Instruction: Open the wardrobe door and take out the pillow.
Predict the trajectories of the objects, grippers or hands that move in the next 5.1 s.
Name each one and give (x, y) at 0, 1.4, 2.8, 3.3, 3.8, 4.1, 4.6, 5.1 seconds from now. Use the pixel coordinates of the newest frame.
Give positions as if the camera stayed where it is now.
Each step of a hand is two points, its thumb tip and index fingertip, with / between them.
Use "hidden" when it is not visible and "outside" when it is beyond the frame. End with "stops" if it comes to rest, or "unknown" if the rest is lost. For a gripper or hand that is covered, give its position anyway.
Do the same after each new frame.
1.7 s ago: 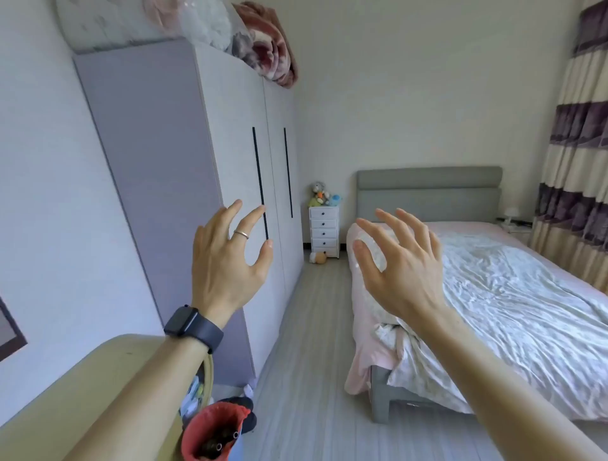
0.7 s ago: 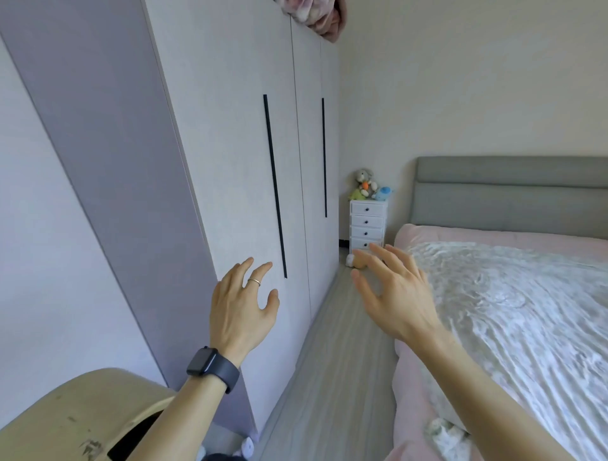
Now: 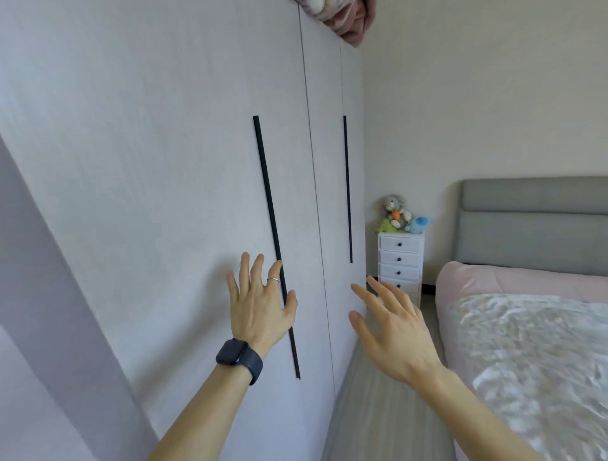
wardrobe door with long black handle: (185, 228) (196, 235) (303, 250) (308, 276) (266, 289) (242, 295) (306, 303) (306, 303)
left hand: (288, 295)/(273, 269) (271, 229)/(265, 234) (345, 257)/(340, 262) (384, 310)/(382, 294) (383, 372)/(407, 342) (379, 405)/(398, 396) (341, 344)/(324, 338) (298, 242)/(279, 235)
right hand: (358, 311)/(355, 281) (265, 233)/(269, 203) (341, 263)/(324, 251) (389, 353)/(350, 313) outside/(342, 396) outside/(330, 434) (344, 324)/(322, 310) (315, 221)/(306, 208)

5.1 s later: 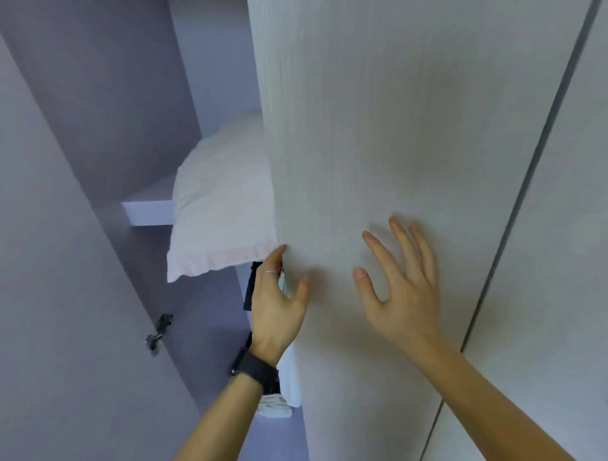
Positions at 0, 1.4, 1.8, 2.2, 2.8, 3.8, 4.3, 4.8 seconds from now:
plain wardrobe door without handle: (399, 209) (376, 248) (455, 377) (581, 364) outside (558, 430) stops
pale pink pillow with bow: (226, 200) (226, 200) (226, 200) (226, 200) (226, 200) (226, 200) (226, 200) (277, 157)
left hand: (306, 276)/(284, 247) (290, 349)/(301, 325) (375, 443)/(426, 428) outside/(578, 458) outside (303, 356)/(319, 323) (196, 165)/(196, 138) (252, 112)/(236, 120)
right hand: (362, 267)/(370, 234) (342, 343)/(379, 296) outside/(460, 448) outside outside (346, 388)/(360, 358) (274, 165)/(286, 136) (297, 103)/(322, 106)

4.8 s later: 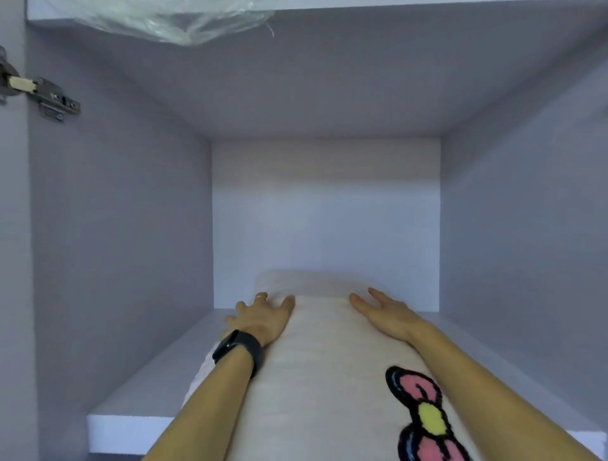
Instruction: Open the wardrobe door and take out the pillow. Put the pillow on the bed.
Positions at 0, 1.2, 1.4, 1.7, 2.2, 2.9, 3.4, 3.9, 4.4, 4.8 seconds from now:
pale pink pillow with bow: (323, 356) outside outside outside outside hidden hidden hidden hidden hidden
left hand: (293, 295)/(267, 295) outside/(132, 422) outside outside unknown
right hand: (349, 291)/(367, 287) outside/(431, 457) outside outside unknown

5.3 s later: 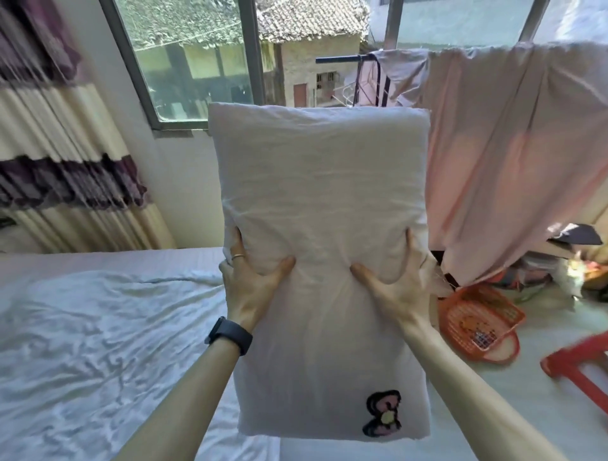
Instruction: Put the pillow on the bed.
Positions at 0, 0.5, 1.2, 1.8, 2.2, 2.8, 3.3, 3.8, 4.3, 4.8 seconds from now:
pale pink pillow with bow: (325, 266) (293, 158) (224, 111) (172, 124) (165, 130) (147, 146) (74, 151) (16, 162) outside outside
left hand: (294, 255)/(234, 219) (281, 163)/(234, 139) (226, 127)/(182, 113) (170, 134)/(132, 124) (162, 135)/(131, 131) (141, 149)/(113, 147) (70, 154)/(37, 155) (4, 161)/outside outside outside
right hand: (355, 265)/(411, 226) (305, 169)/(341, 140) (242, 136)/(257, 105) (189, 132)/(189, 108) (177, 134)/(168, 115) (152, 146)/(139, 132) (83, 151)/(68, 136) (20, 160)/outside outside outside

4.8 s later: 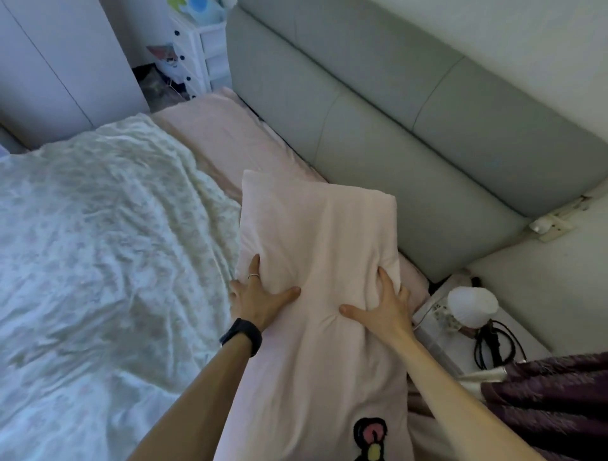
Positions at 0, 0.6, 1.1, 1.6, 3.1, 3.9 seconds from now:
pale pink pillow with bow: (321, 318) (354, 225) (340, 225) (345, 224) (330, 228) (338, 228)
left hand: (300, 287)/(254, 255) (336, 212)/(296, 213) (321, 216)/(290, 223) (319, 211)/(294, 212) (348, 277)/(320, 282) (356, 295)/(340, 279)
right hand: (339, 308)/(381, 267) (364, 216)/(370, 189) (346, 212)/(345, 191) (345, 208)/(346, 183) (383, 248)/(393, 236) (386, 267)/(381, 251)

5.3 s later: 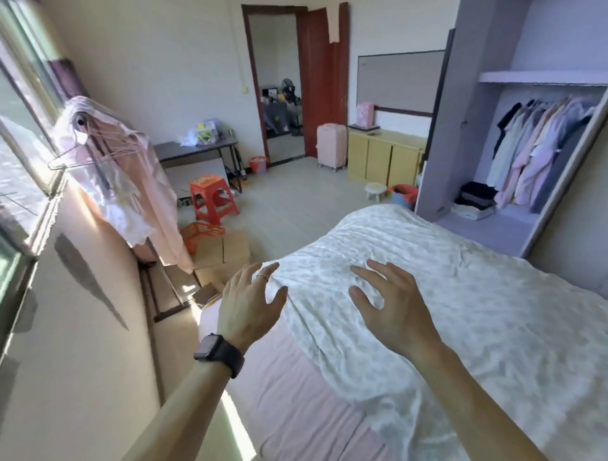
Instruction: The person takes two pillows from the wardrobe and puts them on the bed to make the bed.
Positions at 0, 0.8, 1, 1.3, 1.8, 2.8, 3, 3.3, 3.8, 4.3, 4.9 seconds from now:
left hand: (284, 288)/(276, 264) (126, 231)/(119, 217) (112, 210)/(107, 198) (113, 198)/(108, 190) (141, 170)/(139, 163) (234, 152)/(239, 148) (253, 143)/(258, 139) (285, 131)/(289, 128) (326, 119)/(331, 116) (370, 124)/(376, 122) (417, 131)/(425, 131)
right hand: (353, 290)/(352, 269) (159, 216)/(162, 208) (142, 199)/(142, 190) (145, 187)/(149, 181) (165, 168)/(167, 164) (237, 145)/(246, 145) (257, 141)/(265, 141) (292, 129)/(298, 126) (334, 120)/(338, 117) (373, 126)/(380, 128) (413, 130)/(420, 135)

